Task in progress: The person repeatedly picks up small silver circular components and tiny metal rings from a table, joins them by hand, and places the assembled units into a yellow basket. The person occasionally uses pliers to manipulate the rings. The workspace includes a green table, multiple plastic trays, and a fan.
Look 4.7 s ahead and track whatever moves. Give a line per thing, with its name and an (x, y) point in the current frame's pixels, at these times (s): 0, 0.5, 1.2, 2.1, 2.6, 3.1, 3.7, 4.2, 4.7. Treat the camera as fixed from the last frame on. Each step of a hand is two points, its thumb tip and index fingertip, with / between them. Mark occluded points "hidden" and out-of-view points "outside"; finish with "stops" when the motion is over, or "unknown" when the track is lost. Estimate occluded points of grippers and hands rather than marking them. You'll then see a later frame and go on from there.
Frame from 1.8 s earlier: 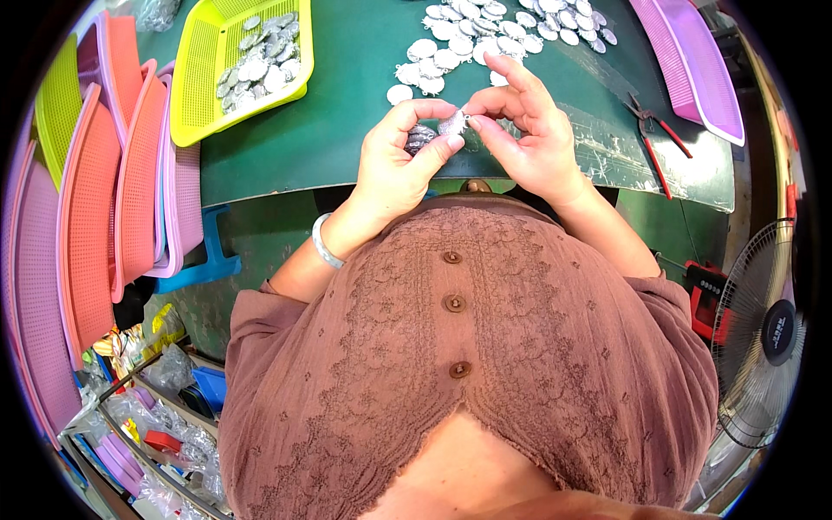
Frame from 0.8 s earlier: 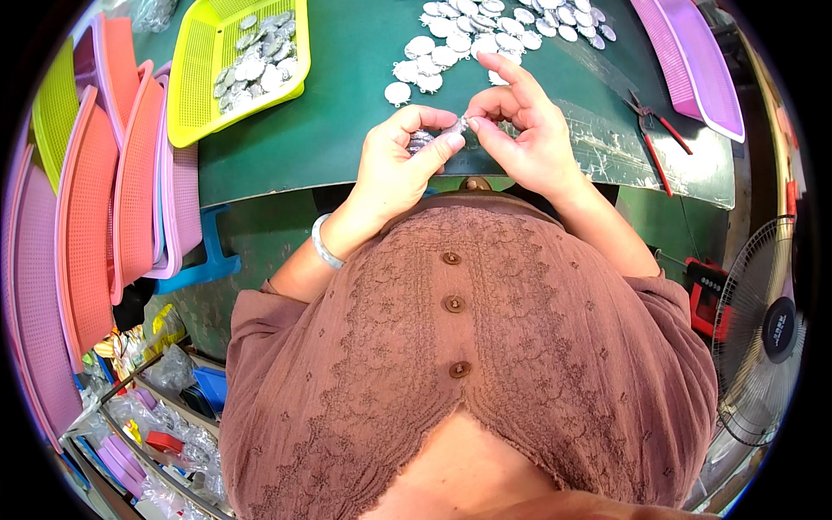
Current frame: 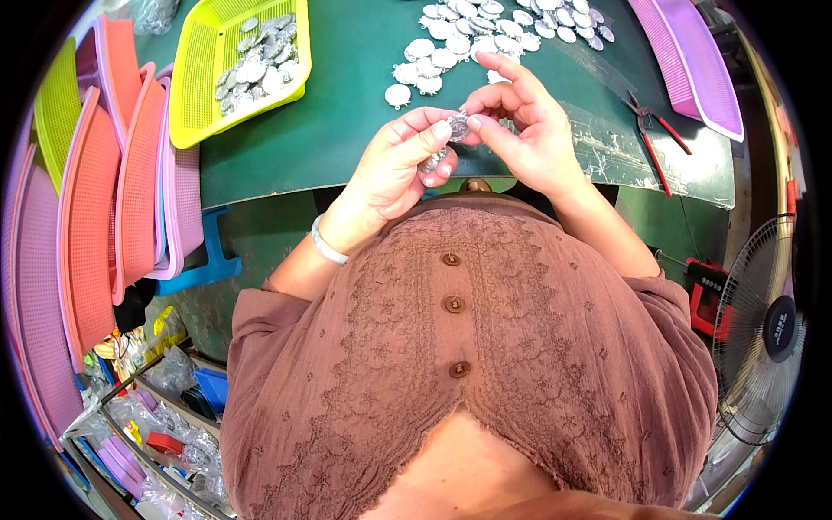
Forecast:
bunch of silver round pendants: (432, 159) (431, 157) (431, 156) (432, 157) (434, 157) (434, 156) (423, 135) stops
left hand: (444, 122)/(456, 122) (436, 118)/(453, 122) (433, 120)/(455, 120) (432, 117)/(456, 118) (433, 117)/(458, 120) (431, 116)/(459, 121) (450, 134)/(447, 118) (453, 137)/(448, 120) (452, 140)/(451, 124)
right hand: (475, 122)/(477, 59) (475, 120)/(474, 60) (474, 121)/(471, 64) (477, 119)/(471, 67) (476, 120)/(471, 69) (477, 121)/(471, 69) stops

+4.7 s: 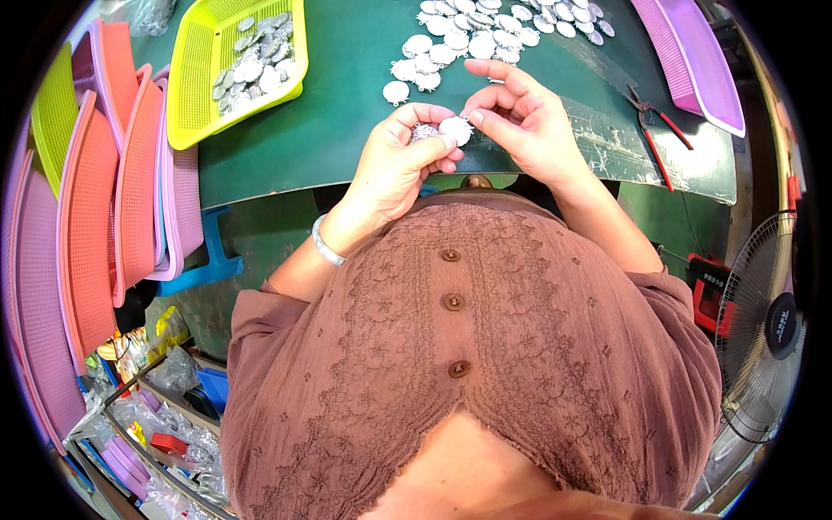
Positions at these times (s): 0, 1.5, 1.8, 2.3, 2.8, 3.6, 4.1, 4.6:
bunch of silver round pendants: (424, 134) (421, 154) (399, 149) (404, 152) (410, 157) (405, 134) (403, 153) (399, 157)
silver round pendant: (455, 131) (433, 148) (407, 144) hidden hidden hidden hidden hidden
silver round pendant: (428, 81) (428, 81) (429, 79) (428, 115) (434, 115) (435, 129) (413, 134) (403, 138)
left hand: (452, 137)/(450, 120) (424, 128)/(434, 124) (398, 120)/(416, 108) (415, 112)/(425, 111) (422, 115)/(429, 112) (430, 133)/(430, 113) (414, 130)/(418, 122) (400, 111)/(419, 107)
right hand: (477, 116)/(468, 71) (462, 101)/(452, 56) (436, 93)/(421, 43) (454, 111)/(439, 59) (458, 114)/(448, 63) (457, 111)/(441, 59) (447, 96)/(421, 52) (438, 74)/(420, 38)

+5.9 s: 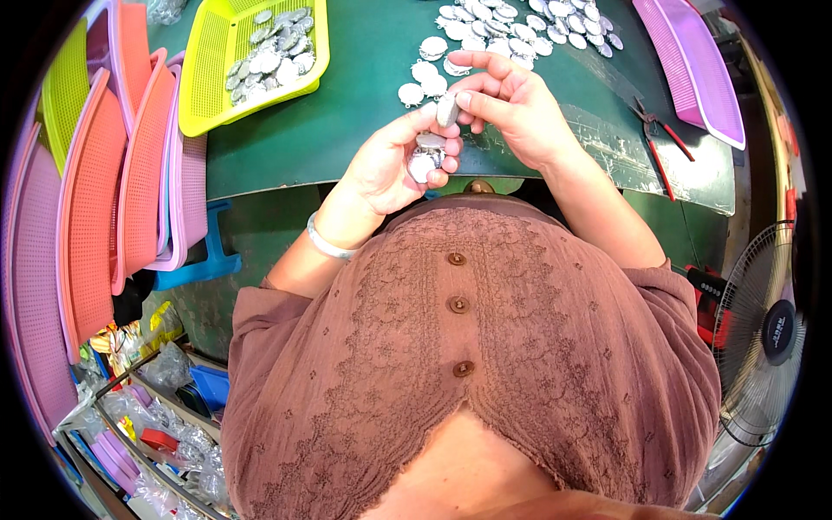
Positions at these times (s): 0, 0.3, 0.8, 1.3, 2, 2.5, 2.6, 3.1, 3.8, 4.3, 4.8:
bunch of silver round pendants: (425, 159) (425, 159) (277, 50) hidden hidden hidden hidden hidden hidden hidden hidden
silver round pendant: (447, 109) (447, 116) (294, 29) hidden hidden hidden hidden hidden hidden hidden hidden
silver round pendant: (434, 86) (434, 86) (434, 86) (437, 93) (445, 104) (431, 123) (430, 124) (427, 126) (392, 135) (401, 132) (401, 134)
silver round pendant: (424, 73) (424, 73) (424, 73) (424, 73) (424, 73) (440, 91) (450, 104) (452, 104) (458, 105) (457, 96) (449, 114)
left hand: (426, 107)/(450, 128) (437, 118)/(442, 120) (300, 43)/(292, 46) (378, 80)/(376, 75) (431, 110)/(445, 104) (417, 118)/(437, 105) (415, 119)/(436, 105) (419, 117)/(435, 109) (381, 92)/(426, 108) (373, 80)/(445, 94) (375, 81)/(448, 97)
right hand: (462, 97)/(450, 63) (463, 100)/(447, 62) (464, 100)/(451, 63) (448, 98)/(423, 64) (456, 119)/(442, 77) (459, 107)/(436, 67) (461, 115)/(442, 74) (461, 113)/(452, 60) (468, 112)/(458, 59) (476, 101)/(471, 50) (469, 115)/(464, 58)

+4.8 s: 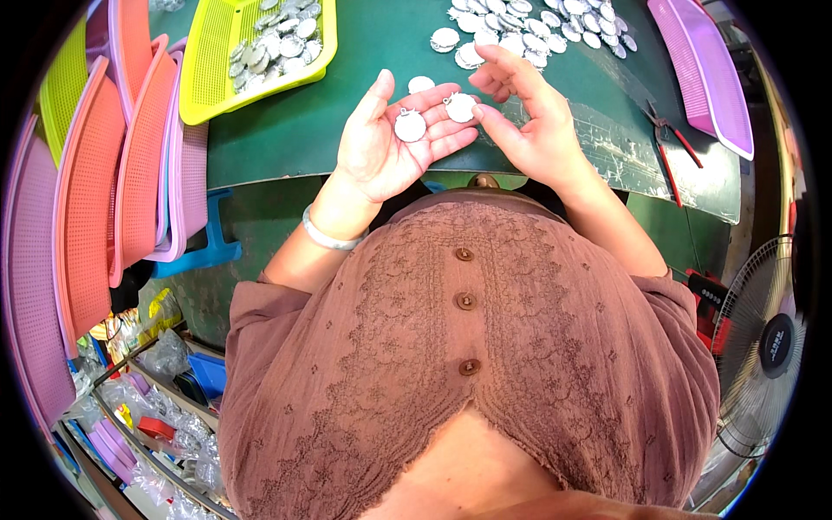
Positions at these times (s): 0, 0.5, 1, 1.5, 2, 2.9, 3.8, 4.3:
silver round pendant: (410, 126) (423, 132) (452, 139) (601, 54) hidden hidden hidden hidden
silver round pendant: (460, 108) (462, 119) (468, 133) (613, 55) hidden hidden hidden hidden
silver round pendant: hidden hidden hidden hidden (266, 50) (276, 25) (271, 19) (294, 22)
left hand: (384, 71)/(459, 90) (402, 76)/(470, 96) (432, 77)/(496, 95) (443, 96)/(475, 109) (268, 59)/(258, 46) (252, 30)/(289, 11) (241, 21)/outside (265, 19)/(310, 4)
right hand: (481, 110)/(479, 51) (477, 126)/(463, 76) (478, 142)/(461, 92) (610, 64)/(615, 29) (707, 66)/(713, 49) (589, 66)/(585, 41) (577, 81)/(574, 61) (582, 81)/(578, 65)

